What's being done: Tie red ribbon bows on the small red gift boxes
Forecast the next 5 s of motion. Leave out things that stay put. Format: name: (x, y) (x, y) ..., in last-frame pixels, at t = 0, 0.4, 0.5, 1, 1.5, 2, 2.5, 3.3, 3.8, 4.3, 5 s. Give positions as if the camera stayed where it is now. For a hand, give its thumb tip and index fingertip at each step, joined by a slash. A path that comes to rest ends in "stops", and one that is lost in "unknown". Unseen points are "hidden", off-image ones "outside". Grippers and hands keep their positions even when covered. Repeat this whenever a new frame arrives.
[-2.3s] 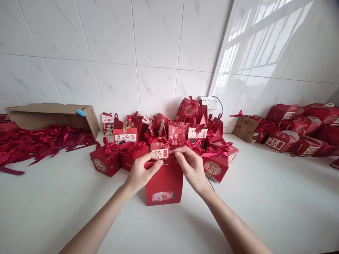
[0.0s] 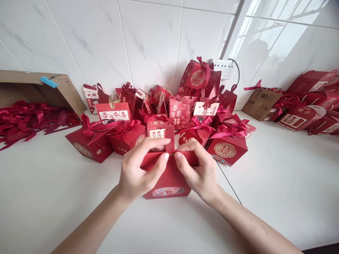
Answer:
red gift box with window and ribbon loop: (167, 175) (168, 176) (168, 176) (168, 177) (168, 177) (169, 179) (184, 147) (166, 143) (169, 137) (171, 143) (171, 137)
left hand: (165, 153)/(169, 143) (166, 152)/(162, 141) (165, 151)/(163, 146) (164, 150)/(164, 155) (164, 151)/(165, 156) (165, 154)/(166, 156) (172, 168)/(156, 133) (125, 141)/(138, 127) (139, 152)/(151, 133) (128, 160)/(152, 140) (144, 166)/(134, 130)
right hand: (177, 153)/(178, 157) (177, 154)/(175, 157) (177, 153)/(177, 158) (177, 154)/(177, 160) (177, 154)/(180, 162) (177, 154)/(180, 162) (217, 130)/(216, 136) (190, 140)/(185, 141) (191, 147)/(188, 141) (188, 165)/(198, 140) (196, 146)/(203, 161)

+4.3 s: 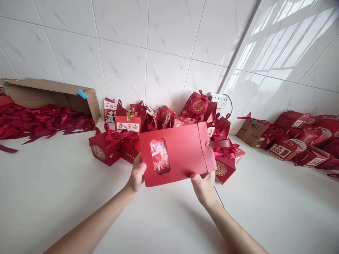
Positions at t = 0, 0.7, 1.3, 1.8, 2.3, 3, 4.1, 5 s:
red gift box with window and ribbon loop: (176, 153) (176, 149) (181, 160) (168, 153) (176, 150) (169, 185) (170, 185) (171, 188)
left hand: (147, 160)/(161, 150) (157, 166)/(150, 140) (160, 182)/(151, 146) (142, 173)/(146, 157) (146, 170)/(152, 154) (166, 162)/(166, 164) (171, 167)/(172, 167) (172, 170)/(173, 169)
right hand: (187, 171)/(195, 154) (194, 157)/(199, 171) (190, 166)/(195, 155) (196, 170)/(195, 143) (201, 161)/(196, 147) (179, 173)/(182, 167) (182, 170)/(181, 171) (182, 170)/(180, 172)

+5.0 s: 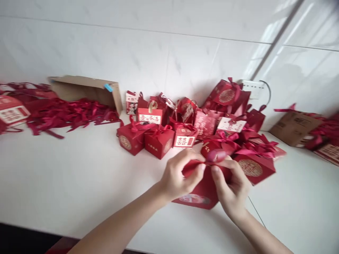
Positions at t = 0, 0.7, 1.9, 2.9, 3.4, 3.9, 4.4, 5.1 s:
left hand: (204, 165)/(206, 164) (206, 158)/(206, 159) (206, 162)/(203, 149) (205, 162)/(218, 162) (202, 163)/(217, 162) (203, 163)/(217, 159) (202, 163)/(213, 146) (203, 163)/(218, 145)
right hand: (214, 166)/(213, 168) (214, 164)/(214, 164) (213, 165)/(213, 166) (219, 162)/(216, 168) (215, 165)/(215, 167) stops

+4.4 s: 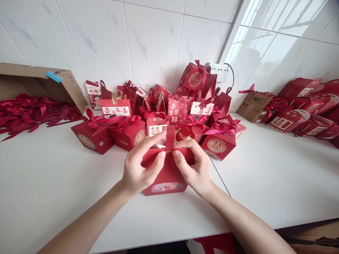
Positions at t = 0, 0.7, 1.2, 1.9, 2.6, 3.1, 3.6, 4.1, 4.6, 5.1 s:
left hand: (162, 151)/(167, 132) (163, 151)/(171, 130) (163, 150)/(171, 130) (163, 150)/(171, 130) (171, 160)/(171, 158) (170, 157)/(169, 161) (168, 158)/(169, 160) (168, 160)/(165, 164) (169, 160)/(166, 165) (142, 161)/(149, 170)
right hand: (176, 151)/(175, 153) (175, 151)/(173, 152) (175, 151)/(174, 152) (175, 152)/(174, 152) (176, 156)/(174, 159) (176, 157)/(174, 160) (176, 157)/(174, 160) (174, 159)/(172, 161) (176, 158)/(172, 163) (180, 156)/(172, 160)

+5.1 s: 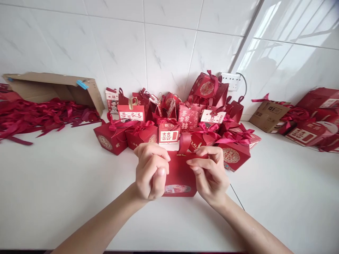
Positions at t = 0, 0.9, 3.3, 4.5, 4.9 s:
left hand: (161, 164)/(166, 173) (158, 150)/(160, 141) (176, 157)/(186, 155) (179, 156)/(175, 140) (179, 157)/(173, 140)
right hand: (195, 162)/(187, 165) (198, 159)/(198, 156) unknown

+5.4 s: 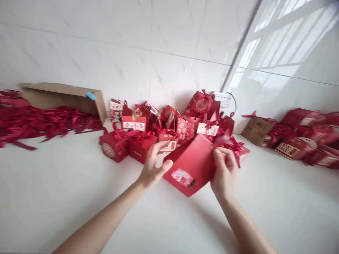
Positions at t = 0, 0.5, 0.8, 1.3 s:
red gift box with window and ribbon loop: (191, 165) (196, 150) (180, 137) (185, 143)
left hand: (174, 161)/(170, 143) (177, 174)/(174, 142) (158, 157)/(157, 140) (174, 164)/(163, 138)
right hand: (217, 150)/(215, 152) (223, 156)/(214, 144) (200, 160)/(193, 146) (197, 153)/(195, 153)

